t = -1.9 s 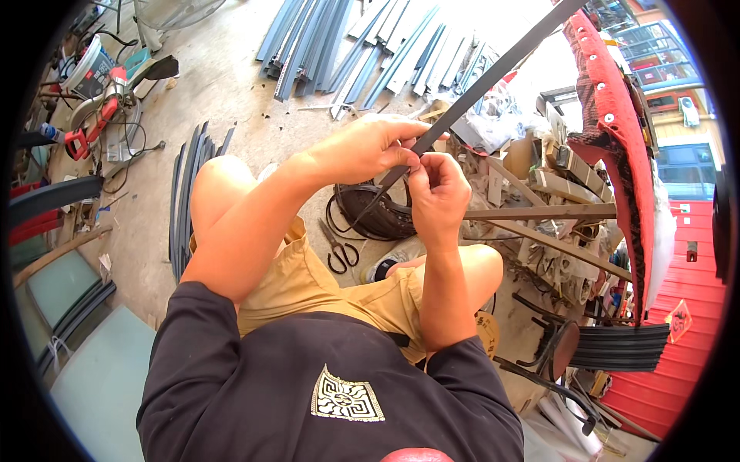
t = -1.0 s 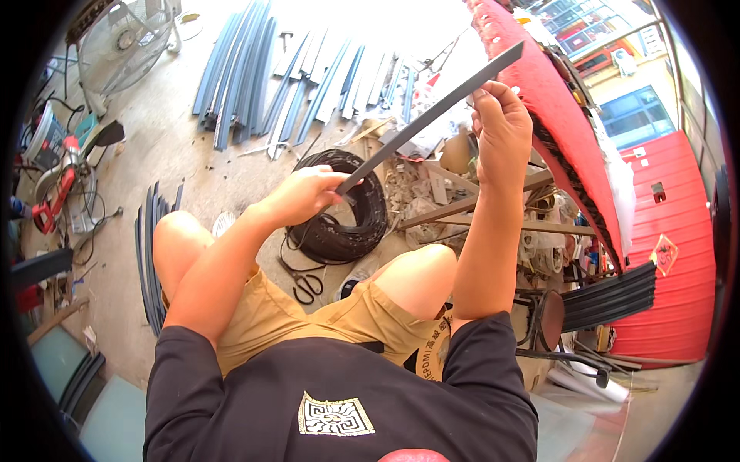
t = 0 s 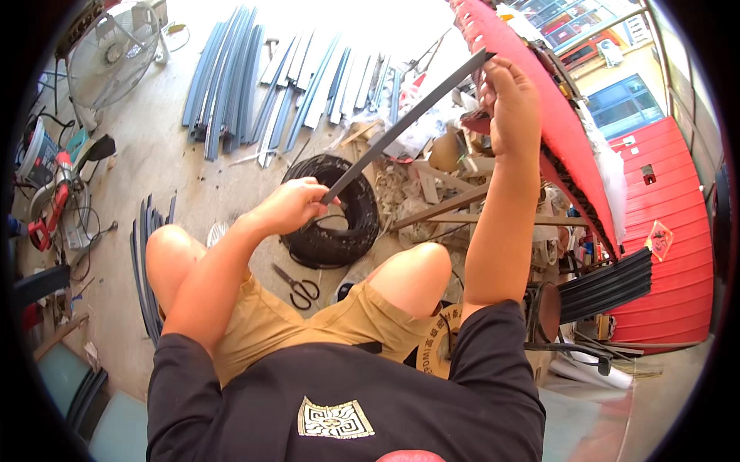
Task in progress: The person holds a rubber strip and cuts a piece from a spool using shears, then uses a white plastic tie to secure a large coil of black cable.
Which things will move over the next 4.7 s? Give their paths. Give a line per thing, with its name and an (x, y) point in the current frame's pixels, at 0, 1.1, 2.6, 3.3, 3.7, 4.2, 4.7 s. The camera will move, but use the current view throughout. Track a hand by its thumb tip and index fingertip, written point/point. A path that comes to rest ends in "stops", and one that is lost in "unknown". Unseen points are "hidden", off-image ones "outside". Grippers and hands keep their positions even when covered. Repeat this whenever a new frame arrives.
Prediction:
long dark grey strip: (402, 122) (95, 99) (101, 103) (117, 116) (124, 127) (153, 125) (166, 120)
black-handled shears: (297, 286) (297, 286) (275, 270) (243, 233) (242, 238) (249, 224) (250, 221)
left hand: (326, 208)/(336, 199) (121, 93)/(122, 87) (124, 103)/(125, 98) (161, 126)/(165, 120) (166, 136)/(170, 131) (191, 139)/(196, 135) (201, 143)/(206, 139)
right hand: (491, 63)/(487, 60) (296, 263)/(303, 260) (286, 284)/(291, 276) (237, 252)/(236, 250) (237, 250)/(239, 258) (238, 231)/(242, 244) (248, 229)/(237, 249)

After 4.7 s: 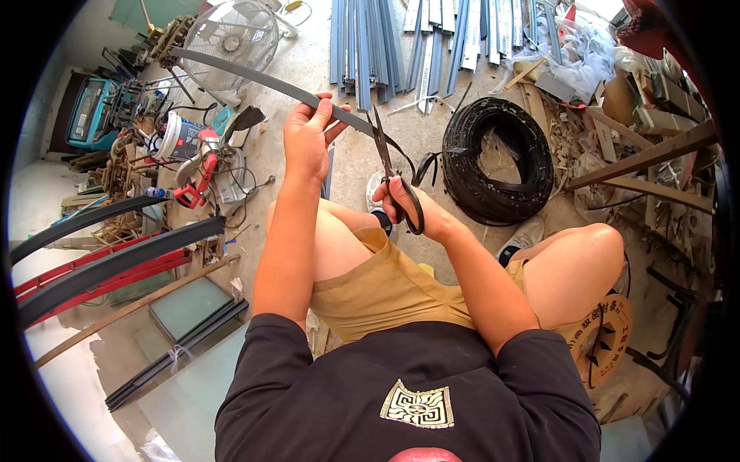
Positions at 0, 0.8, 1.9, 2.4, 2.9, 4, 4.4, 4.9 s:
long dark grey strip: (280, 85) (283, 83) (318, 124) (324, 130) (301, 148) hidden hidden hidden
black-handled shears: (388, 171) (403, 162) (408, 122) (395, 114) (406, 123) (458, 258) (453, 267) (453, 267)
left hand: (325, 98)/(331, 94) (327, 95)/(333, 92) (267, 211)/(272, 203) (278, 220)/(283, 211) (296, 233)/(298, 228) (304, 228)/(301, 221) (278, 170)/(279, 157) (289, 160)/(292, 154)
right hand: (387, 179)/(380, 200) (393, 170)/(393, 183) (396, 124)/(400, 135) (380, 119)/(393, 129) (402, 128)/(397, 135) (457, 263)/(474, 263) (443, 242)/(448, 226) (456, 235)/(457, 234)

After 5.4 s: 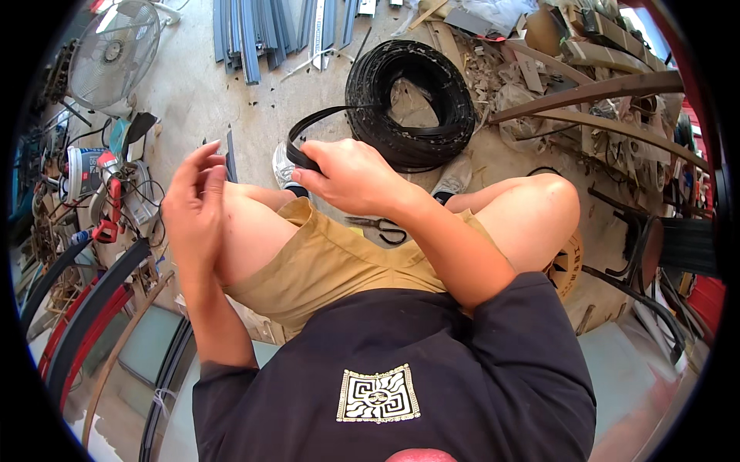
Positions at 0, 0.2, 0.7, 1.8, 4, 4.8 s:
coil of black rubber cable: (410, 105) (423, 118) (430, 119) (408, 99) stops
left hand: (219, 164)/(215, 143) (298, 153)/(308, 139) (367, 131)/(376, 135) (412, 111)/(413, 111) (447, 89)/(456, 98) (402, 91)/(403, 75)
right hand: (299, 173)/(316, 164) (337, 220)/(351, 203) (420, 228)/(425, 207) (537, 208)/(530, 204) (454, 91)/(461, 87) (451, 99)/(451, 93)

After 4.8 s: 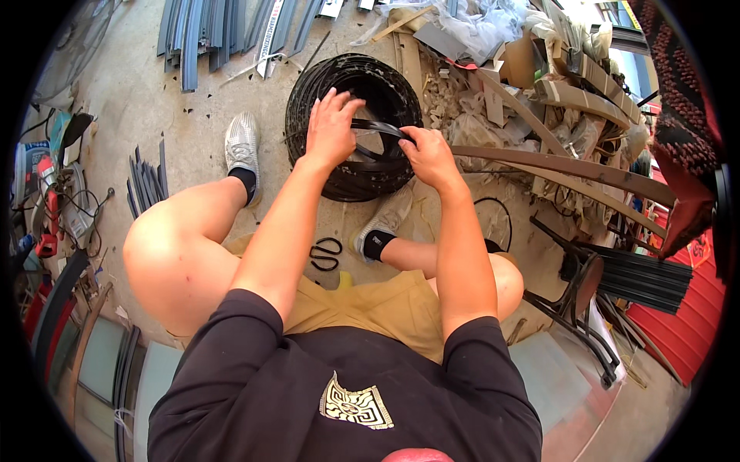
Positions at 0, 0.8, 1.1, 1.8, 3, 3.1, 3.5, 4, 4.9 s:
white plastic tie: hidden hidden hidden (359, 112) (393, 109) (390, 110) (347, 100) (316, 121) (306, 117)
white plastic tie: hidden hidden hidden hidden hidden hidden hidden (361, 132) (355, 89)
left hand: (351, 121)/(356, 103) (338, 107)/(332, 96) (329, 106)/(323, 88) (325, 112)/(324, 98) (325, 121)/(319, 104) (324, 121)/(318, 104) (322, 131)/(330, 124) (311, 114)/(313, 126) (300, 104)/(310, 110)
right hand: (405, 138)/(406, 129) (393, 125)/(397, 115) (357, 134)/(360, 123) (343, 127)/(352, 114) (383, 114)/(364, 119) (377, 110)/(356, 115) (324, 104)/(308, 107) (357, 132)/(366, 123) (348, 66)/(349, 74)

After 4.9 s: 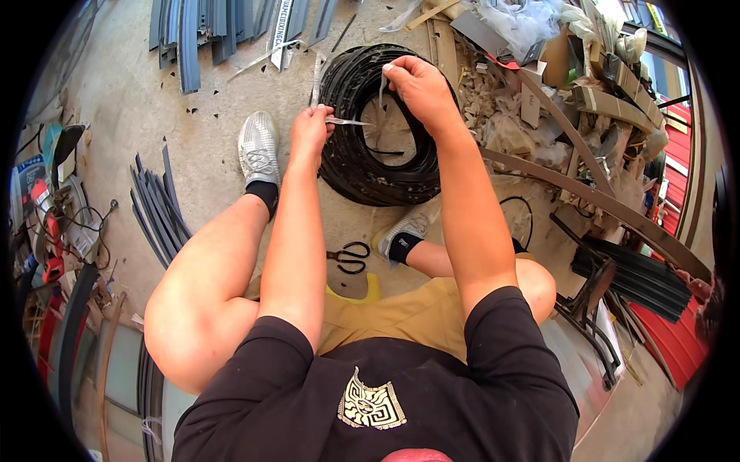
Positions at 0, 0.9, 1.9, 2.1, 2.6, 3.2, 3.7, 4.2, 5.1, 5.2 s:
white plastic tie: (330, 117) (435, 183) (435, 150) (427, 143) (371, 136) (339, 178) (332, 182) (328, 170) (322, 162) (322, 162)
white plastic tie: (384, 83) (484, 160) (488, 165) (490, 168) (483, 158) (432, 152) stops
white plastic tie: hidden hidden hidden hidden hidden hidden (380, 134) (396, 105) (383, 84) (390, 72)
left hand: (323, 102)/(333, 107) (427, 202)/(432, 195) (410, 148)/(417, 129) (407, 138)/(404, 135) (358, 145)/(349, 146) (320, 190)/(323, 194) (323, 189)/(329, 190) (304, 186)/(307, 183) (263, 81)/(260, 64) (263, 80)/(261, 68)
right hand: (386, 66)/(386, 74) (533, 168)/(532, 174) (531, 184)/(532, 191) (529, 184)/(531, 190) (524, 189)/(526, 192) (368, 135)/(376, 126) (374, 142)/(376, 145) (398, 106)/(393, 115) (388, 82)/(388, 92) (402, 68)/(397, 78)

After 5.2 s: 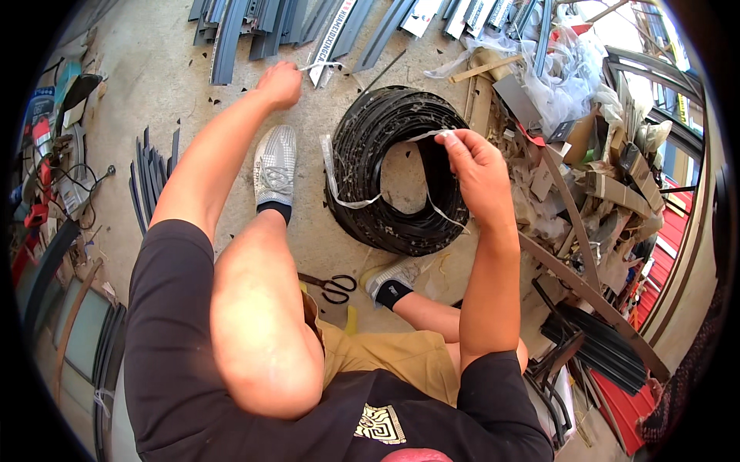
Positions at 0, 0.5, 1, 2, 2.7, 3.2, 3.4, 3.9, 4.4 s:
white plastic tie: (318, 65) (335, 93) (409, 65) hidden hidden hidden hidden hidden hidden
white plastic tie: (434, 134) (463, 137) (454, 147) (444, 104) (432, 106) (408, 104) (403, 109) (407, 108) (412, 116)
left hand: (295, 89)/(295, 75) (332, 97)/(329, 99) (420, 53)/(419, 61) (418, 111)/(425, 105) (421, 110)/(418, 104) (410, 103)/(402, 99) (402, 103)/(397, 98) (409, 99)/(414, 89) (387, 89)/(383, 83)
right hand: (447, 135)/(438, 141) (504, 139)/(491, 144) (482, 154)/(471, 158) (504, 55)/(491, 60) (450, 103)/(454, 96) (415, 118)/(413, 120) (407, 121)/(409, 120) (413, 107)/(410, 105) (442, 129)/(447, 132)

